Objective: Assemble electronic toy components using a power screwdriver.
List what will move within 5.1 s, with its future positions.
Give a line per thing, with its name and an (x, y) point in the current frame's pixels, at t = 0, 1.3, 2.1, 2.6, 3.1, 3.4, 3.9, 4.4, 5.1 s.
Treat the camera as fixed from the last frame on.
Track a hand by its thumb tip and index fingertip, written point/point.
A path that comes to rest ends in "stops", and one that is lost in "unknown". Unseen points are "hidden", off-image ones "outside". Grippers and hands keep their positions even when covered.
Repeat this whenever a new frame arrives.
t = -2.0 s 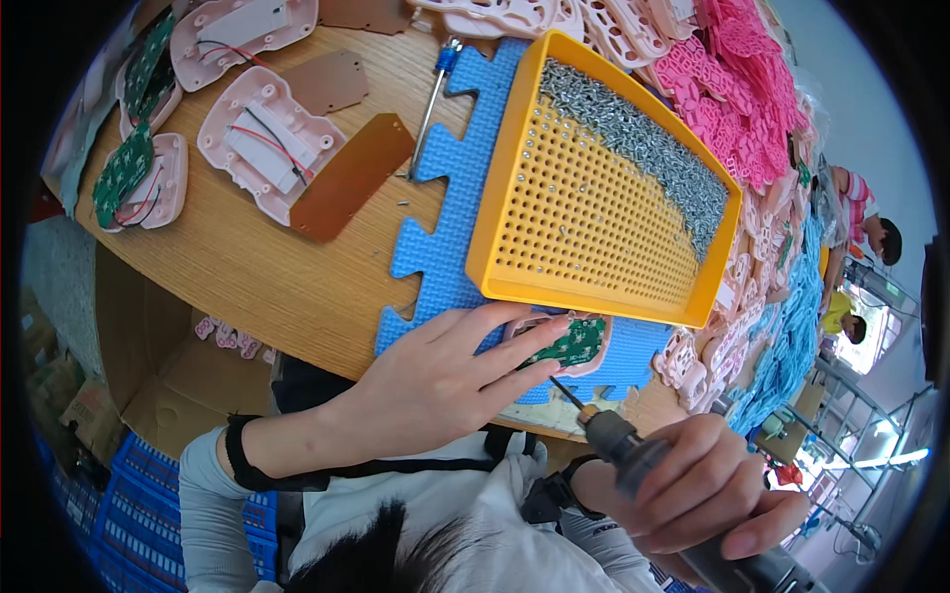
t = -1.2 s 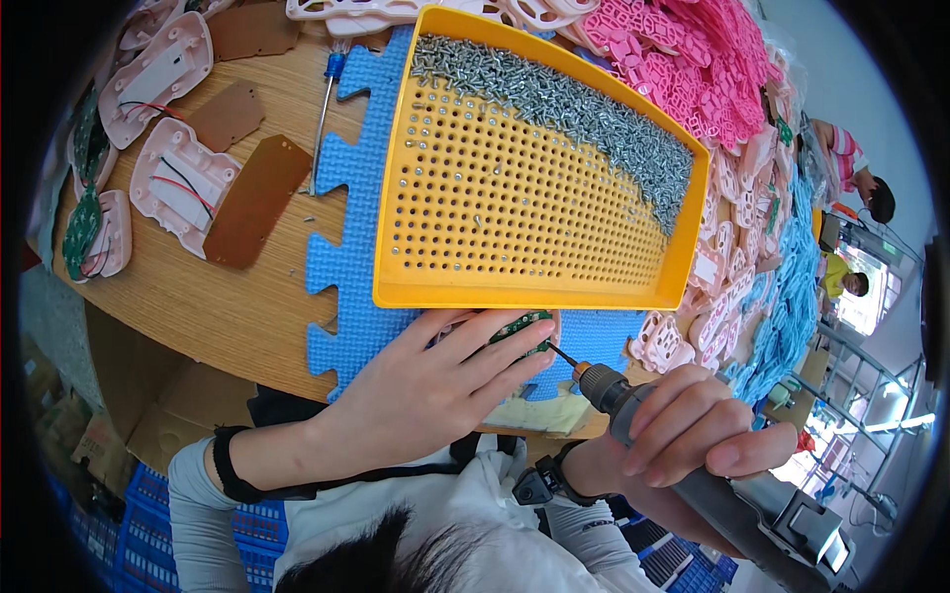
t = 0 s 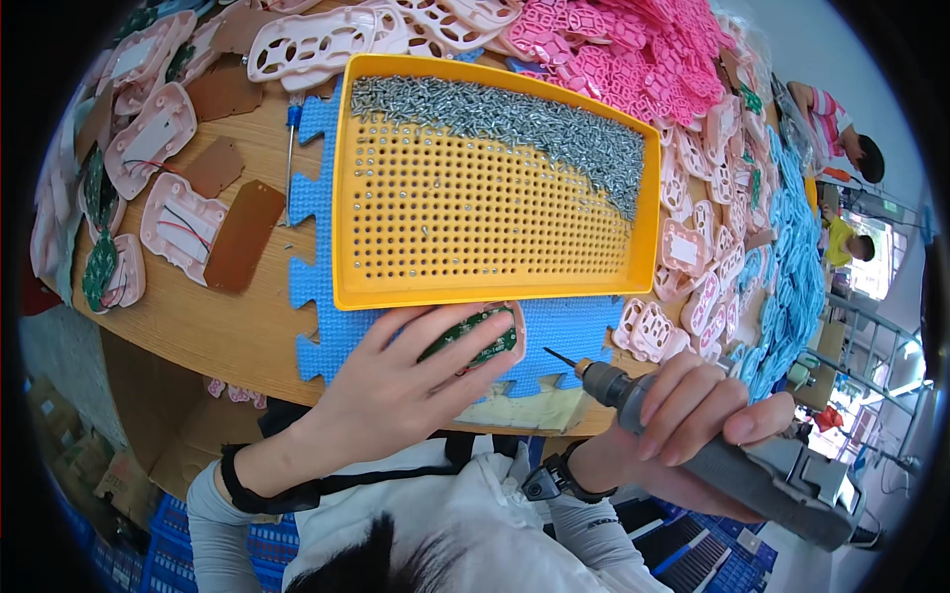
grey power screwdriver: (720, 452) (674, 472) (688, 467) (673, 472) (665, 465) (675, 455) (659, 455) (674, 458) (665, 460)
right hand: (768, 526)/(735, 430) (634, 479)/(647, 437) (700, 514)/(672, 432) (631, 461)/(654, 444) (648, 475)/(677, 443) (640, 467)/(679, 432) (634, 471)/(663, 441) (669, 461)/(675, 428) (701, 529)/(691, 455)

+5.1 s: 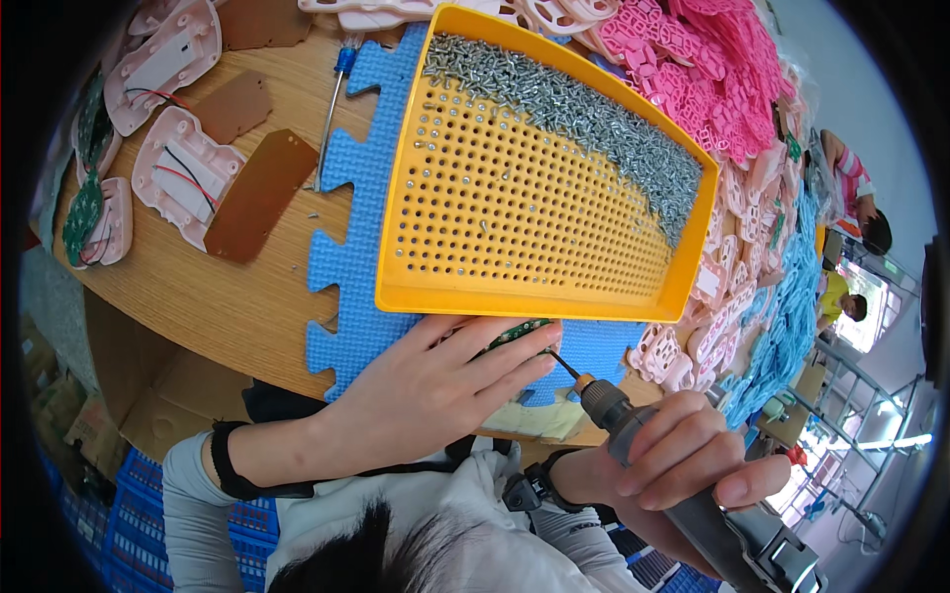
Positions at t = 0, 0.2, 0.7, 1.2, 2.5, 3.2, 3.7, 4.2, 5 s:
grey power screwdriver: (701, 501) (741, 482) (794, 412) stops
pink toy base with green circuit board: (508, 342) (503, 341) (503, 351) (503, 351) (503, 351) (503, 351) (503, 351) (503, 351) (493, 385)
pale pink toy cover with button holes: hidden hidden outside outside outside (472, 388) (513, 382) (508, 424) (486, 351)
bright pink button pad: hidden hidden hidden hidden (768, 315) (551, 437) (542, 403) (520, 436) (499, 347)
left hand: (488, 397)/(529, 356) (486, 400)/(534, 364) (398, 373)/(443, 297) (504, 102)/(521, 54) outside (522, 367)/(537, 339) (538, 475)/(554, 361) (487, 501)/(516, 389) (471, 402)/(504, 337)
right hand: (717, 561)/(722, 498) (758, 540)/(769, 453) (797, 394)/(764, 334) (706, 136)/(731, 112) (764, 320)/(778, 298) (561, 440)/(559, 440) (612, 399)/(622, 345) (568, 411)/(590, 405) (546, 366)/(552, 345)

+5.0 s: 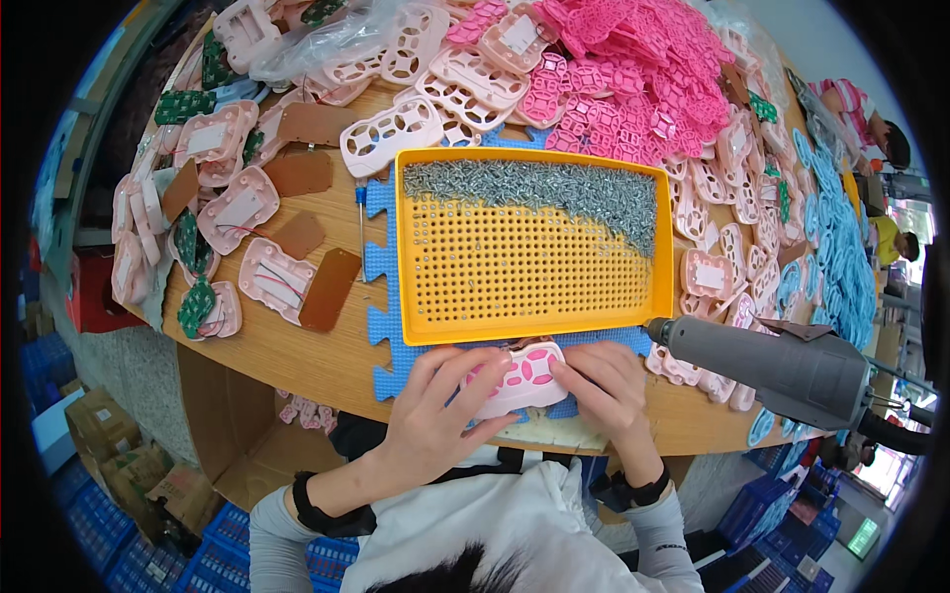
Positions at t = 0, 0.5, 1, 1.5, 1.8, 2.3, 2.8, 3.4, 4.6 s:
pink toy base with green circuit board: (512, 400) (512, 395) (509, 397) (509, 404) (518, 408) (516, 403) (509, 465) (516, 431) (510, 486)
pale pink toy cover with button holes: (512, 378) (513, 374) (506, 378) (506, 383) (521, 393) (517, 387) (507, 474) (514, 448) (495, 473)
bright pink button pad: (514, 371) (513, 367) (507, 371) (507, 379) hidden hidden hidden (516, 457) (491, 469)
left hand: (504, 419)/(501, 358) (502, 411)/(495, 352) (490, 420)/(481, 354) (496, 416)/(495, 359) (493, 419)/(509, 381) (495, 416)/(506, 377) (515, 487)/(538, 430) (512, 449)/(536, 438) (514, 392)/(564, 463)
right hand: (564, 384)/(556, 363) (555, 401)/(552, 356) (540, 404)/(538, 343) (536, 401)/(533, 348) (551, 396)/(537, 375) (543, 386)/(536, 365) (518, 474)/(518, 428) (564, 441)/(510, 416) (546, 474)/(526, 460)

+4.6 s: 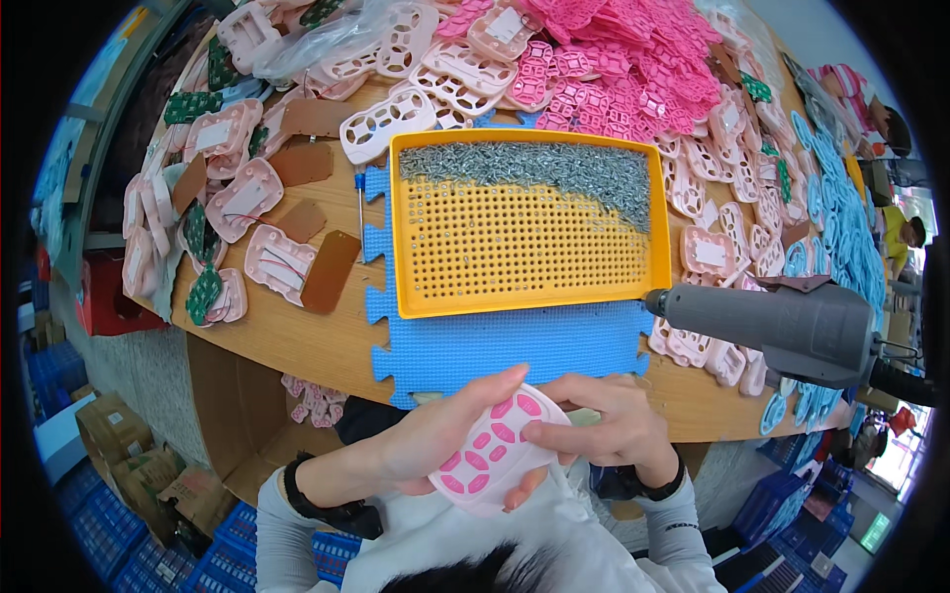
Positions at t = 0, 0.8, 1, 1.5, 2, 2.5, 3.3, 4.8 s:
grey power screwdriver: (772, 323) (772, 323) (772, 323) (772, 323) (772, 323) (772, 323) (774, 313) (766, 295)
pink toy base with green circuit board: (508, 463) (537, 385) (548, 384) (552, 386) (556, 389) (539, 380) (514, 345) (527, 356)
pale pink toy cover with button holes: (493, 449) (517, 380) (529, 379) (531, 384) (535, 386) (536, 387) (514, 351) (526, 361)
bright pink button pad: (488, 445) (509, 374) (519, 376) (523, 380) (526, 383) hidden hidden hidden
left hand: (510, 363)/(564, 440) (498, 318)/(556, 345) (502, 320)/(560, 345) (496, 320)/(562, 339) (503, 324)/(566, 354) (549, 391)/(551, 345) (537, 387)/(569, 356) (552, 393)/(578, 374)
right hand: (547, 453)/(524, 435) (527, 438)/(511, 428) (543, 423)/(524, 430) (526, 441)/(538, 435) (525, 443)/(564, 460) (689, 478)/(730, 412) (844, 433)/(793, 234) (794, 394)/(778, 240)

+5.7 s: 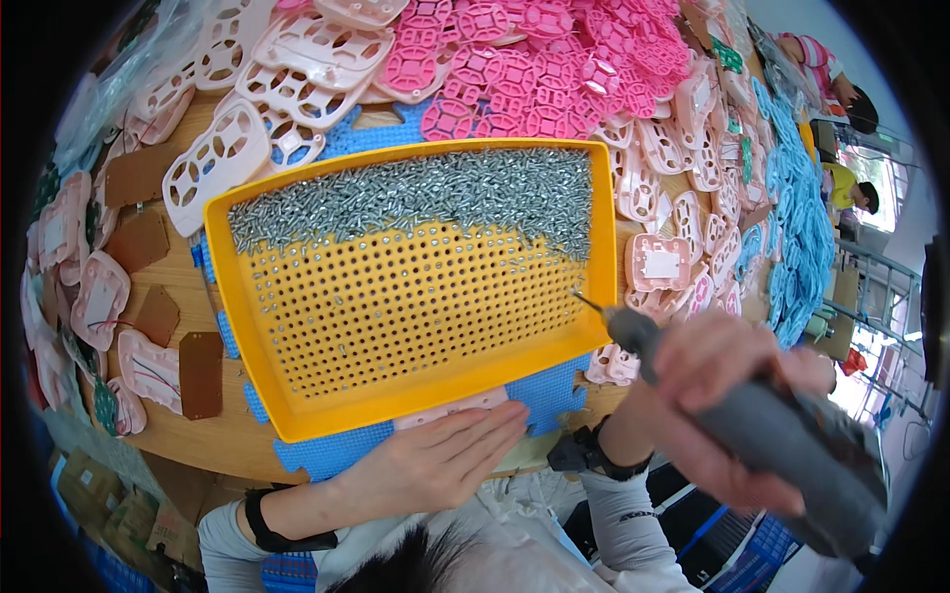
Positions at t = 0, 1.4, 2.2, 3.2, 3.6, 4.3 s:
grey power screwdriver: (750, 423) (631, 559) (596, 538) (670, 558) (664, 574) outside
pale pink toy cover with button holes: (451, 418) (458, 430) (453, 414) (460, 418) (466, 427) (459, 443)
left hand: (476, 451)/(508, 423) (442, 469)/(470, 446) (477, 464)/(494, 443) (491, 468)/(509, 454) (474, 446)/(486, 432) (456, 507)/(468, 491)
right hand: (777, 548)/(793, 368) outside/(696, 571) (534, 554)/(569, 524) (659, 587)/(692, 563) outside outside

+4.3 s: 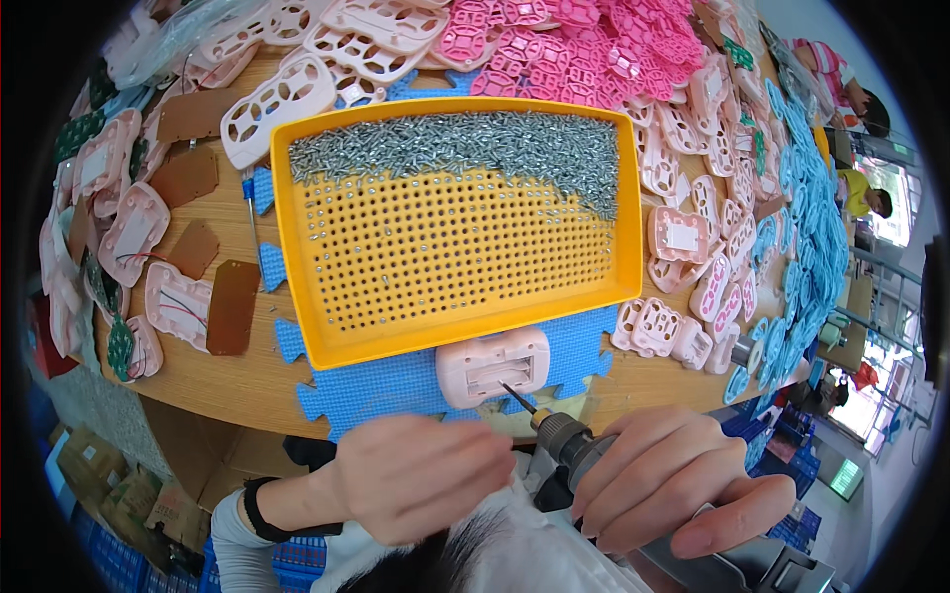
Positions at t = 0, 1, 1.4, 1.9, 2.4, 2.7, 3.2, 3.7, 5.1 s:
grey power screwdriver: (661, 526) (565, 498) (618, 523) (790, 267) (748, 252) (778, 409) (705, 515) (694, 496) (712, 516)
pale pink toy cover with button holes: (493, 388) (503, 377) (499, 369) (499, 370) (496, 372) (495, 374) (500, 375) (496, 375) (492, 364)
left hand: (484, 460)/(500, 436) (481, 426)/(492, 411) (484, 432)/(497, 415) (485, 420)/(523, 385) (486, 421)/(525, 384) (481, 419)/(513, 385) (484, 403)/(508, 355) (481, 400)/(504, 355) (543, 440)/(571, 402)
right hand: (662, 559)/(684, 525) (516, 509)/(526, 477) (547, 522)/(564, 500) (840, 404)/(759, 134) (809, 391)/(670, 102) (800, 566)/(844, 324) outside/(722, 487) (696, 581)/(705, 471) (727, 547)/(737, 521)

